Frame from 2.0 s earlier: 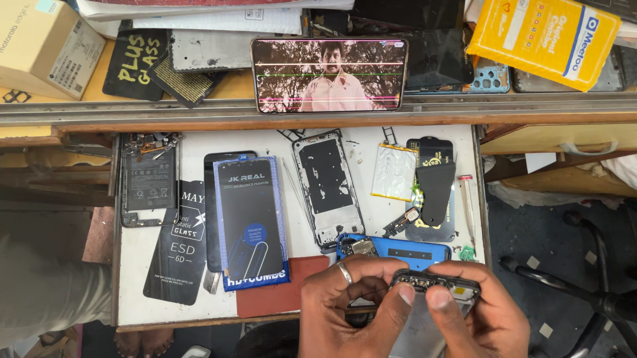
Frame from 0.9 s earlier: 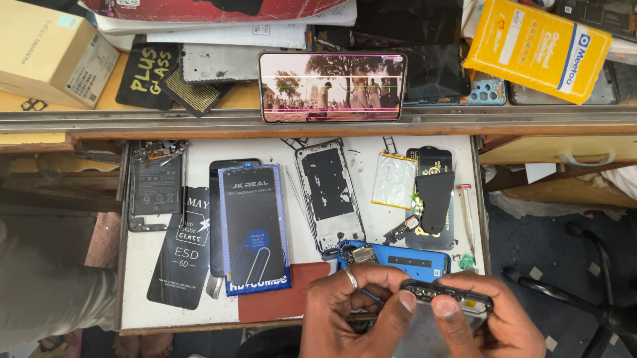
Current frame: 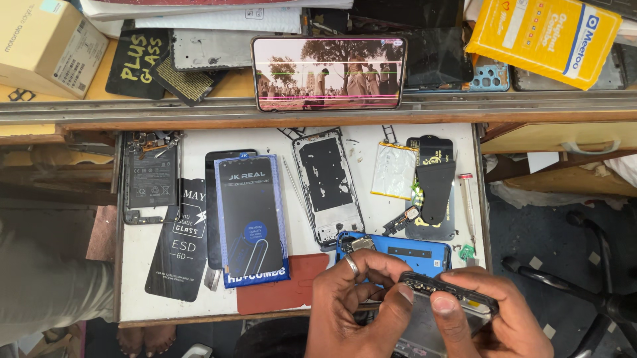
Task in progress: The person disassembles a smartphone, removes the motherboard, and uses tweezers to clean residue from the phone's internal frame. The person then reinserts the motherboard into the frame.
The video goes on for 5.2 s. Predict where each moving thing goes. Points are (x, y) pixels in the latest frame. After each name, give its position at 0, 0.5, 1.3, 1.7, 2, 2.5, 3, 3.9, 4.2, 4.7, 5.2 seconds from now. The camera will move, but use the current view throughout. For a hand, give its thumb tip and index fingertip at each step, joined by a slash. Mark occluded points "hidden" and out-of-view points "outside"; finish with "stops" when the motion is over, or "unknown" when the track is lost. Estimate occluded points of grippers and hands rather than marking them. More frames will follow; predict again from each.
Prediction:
silver phone internal frame: (432, 320) (428, 321) (420, 328) (415, 330) (417, 332) (424, 331) (428, 333) (433, 323) (430, 324) (424, 333) (423, 329)
left hand: (407, 290)/(407, 280) (407, 293)/(405, 289) (395, 295)/(397, 285) (395, 293)/(396, 283) (401, 298)/(400, 282) (399, 293)/(397, 285) (403, 299)/(395, 294) (405, 305)/(397, 312) (407, 303)/(395, 306) (411, 306)/(406, 294) (408, 308)/(409, 296)
right hand: (443, 296)/(453, 284) (429, 301)/(447, 291) (419, 300)/(428, 286) (422, 291)/(418, 284) (426, 294)/(423, 287) (420, 296)/(429, 281) (422, 294)/(434, 292) (420, 303)/(443, 296) (422, 306)/(441, 299) stops

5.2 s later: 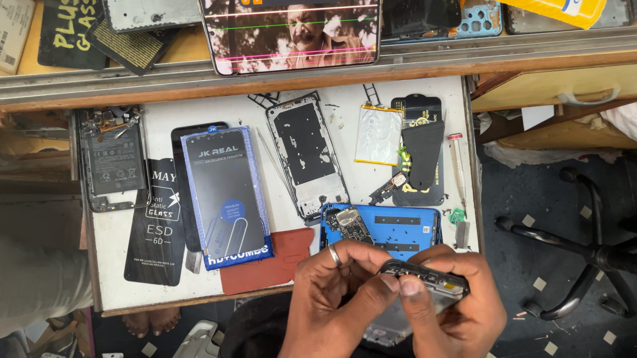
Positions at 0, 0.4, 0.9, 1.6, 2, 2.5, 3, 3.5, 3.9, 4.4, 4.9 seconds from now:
silver phone internal frame: (408, 302) (409, 302) (404, 296) (399, 297) (413, 291) (413, 279) stops
left hand: (392, 281)/(393, 269) (378, 273)/(383, 267) (374, 275)/(379, 263) (374, 268)/(382, 259) (387, 277)/(390, 266) (377, 271)/(384, 262) (373, 269)/(384, 260) (379, 270)/(387, 260) (384, 267)/(389, 258) (386, 267)/(389, 257) (389, 269)/(390, 258)
right hand: (406, 276)/(426, 270) (398, 281)/(425, 275) (397, 274)/(418, 269) (399, 273)/(421, 264) (409, 275)/(428, 262) (408, 267)/(426, 253) (408, 268)/(425, 254) (409, 265)/(424, 252) (410, 264)/(425, 252) stops

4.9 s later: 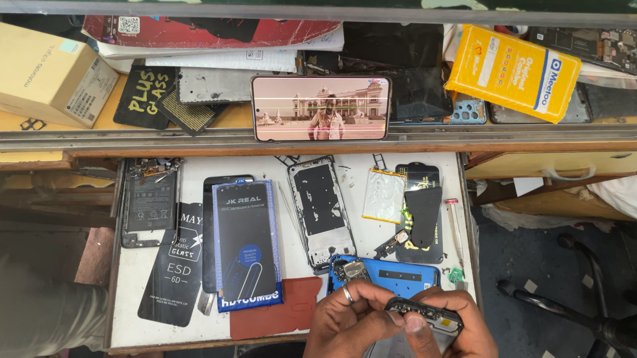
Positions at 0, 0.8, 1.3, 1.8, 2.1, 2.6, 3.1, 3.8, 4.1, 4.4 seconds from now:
silver phone internal frame: (412, 333) (409, 340) (414, 346) (416, 352) (427, 350) (431, 350) (432, 352) (422, 346) stops
left hand: (390, 319)/(391, 308) (382, 318)/(387, 309) (394, 333)/(393, 322) (393, 339)/(393, 324) (409, 342)/(405, 322) (406, 343)/(411, 309) (402, 346)/(413, 309) outside/(397, 283) outside/(397, 279) outside/(397, 277)
right hand: (410, 312)/(422, 308) (407, 320)/(423, 311) (411, 335)/(434, 313) (414, 342)/(433, 316) (425, 327)/(441, 316) (436, 318)/(447, 307) (435, 309)/(442, 298) (420, 287)/(423, 278) (421, 282)/(423, 273) (422, 279)/(425, 271)

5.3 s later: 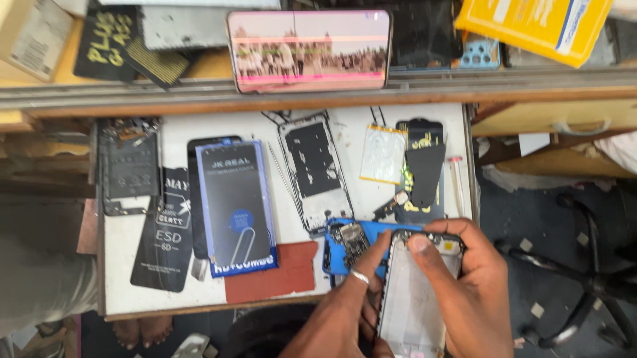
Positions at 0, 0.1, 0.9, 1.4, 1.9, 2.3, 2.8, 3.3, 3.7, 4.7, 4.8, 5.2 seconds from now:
silver phone internal frame: (419, 300) (418, 299) (422, 297) (429, 296) (421, 300) (413, 307) (410, 313) (392, 319) (388, 325) (314, 294) (321, 296) (330, 298)
black screen protector with yellow lettering: (421, 171) (421, 171) (421, 171) (421, 171) (421, 171) (421, 171) (421, 171) (421, 171) (421, 171) (421, 171) (421, 171) (405, 175)
black tapered film piece: (425, 174) (425, 174) (425, 174) (425, 174) (425, 174) (425, 174) (425, 174) (425, 174) (425, 174) (425, 174) (425, 174) (400, 176)
left hand: (379, 346)/(378, 240) (369, 310)/(377, 244) (379, 347)/(370, 271) (385, 335)/(381, 284) (376, 307)/(373, 319) (372, 293)/(342, 331) (371, 289)/(330, 332) (358, 290)/(357, 293) (359, 312)/(368, 302) (274, 258)/(283, 258) (282, 259)/(290, 257) (295, 261)/(303, 259)
right hand: (417, 244)/(420, 235) (415, 246)/(420, 238) (438, 234)/(439, 225) (440, 241)/(443, 232) (422, 263)/(431, 249) (408, 274)/(421, 257) (403, 282)/(419, 264) (382, 291)/(400, 280) (386, 296)/(389, 291) (441, 187)/(447, 181) (441, 179)/(443, 174) (420, 177)/(437, 173)

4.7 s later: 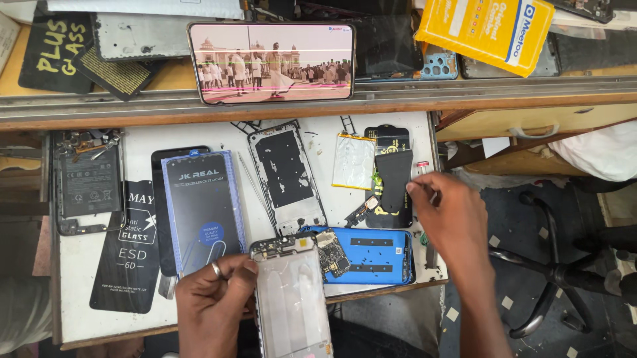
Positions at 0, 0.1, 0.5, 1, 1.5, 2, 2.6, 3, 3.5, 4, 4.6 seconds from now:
silver phone internal frame: (292, 302) (299, 305) (309, 306) (316, 306) (353, 313) (381, 304) (382, 303) (378, 307) (376, 305) (373, 305) (370, 314)
metal tweezers: hidden hidden hidden (423, 181) (495, 269) (413, 316) (411, 324) (413, 326) (419, 319) (417, 322) (420, 338)
black screen protector with yellow lettering: (388, 177) (388, 177) (378, 178) (370, 176) stops
black tapered film piece: (393, 179) (393, 179) (373, 179) (365, 178) stops
left hand: (249, 268)/(258, 268) (258, 269)/(266, 267) (271, 271)/(280, 267) (278, 272)/(289, 270) (317, 298)/(316, 304) (349, 299)/(346, 292) (349, 310)/(345, 296) (345, 317)/(340, 297) (347, 315)/(341, 293) (346, 303)/(338, 287) (341, 318)/(341, 306)
right hand: (413, 187)/(418, 181) (412, 179)/(414, 174) (392, 178)/(409, 174) (408, 160)/(415, 165) (523, 293)/(508, 270) (446, 305)/(421, 306) (450, 314)/(412, 308) (451, 318)/(416, 311) (452, 317)/(426, 301) (451, 319)/(417, 308) (450, 329)/(402, 316)

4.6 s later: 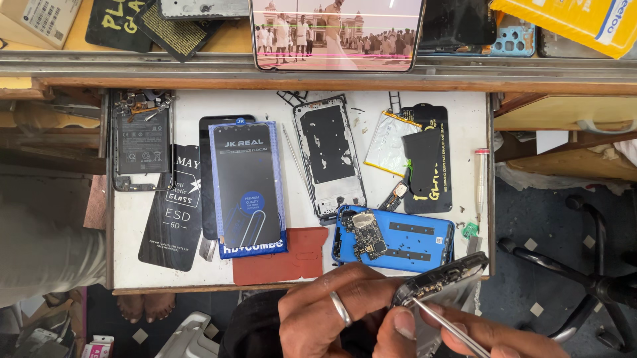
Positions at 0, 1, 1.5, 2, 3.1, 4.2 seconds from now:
silver phone internal frame: (436, 300) (423, 314) (430, 313) (424, 310) (432, 303) (431, 303)
metal tweezers: (458, 332) (447, 336) (456, 340) (453, 339) (463, 335) (485, 321)
left hand: (405, 300)/(402, 289) (411, 301)/(402, 293) (409, 302)/(405, 293) (412, 299)/(403, 291) (417, 298)/(406, 285) (411, 289)/(405, 282)
right hand: (496, 329)/(439, 308) (481, 329)/(443, 319) (494, 341)/(456, 325) (489, 331)/(446, 318) (489, 328)/(453, 312) (520, 328)/(483, 298)

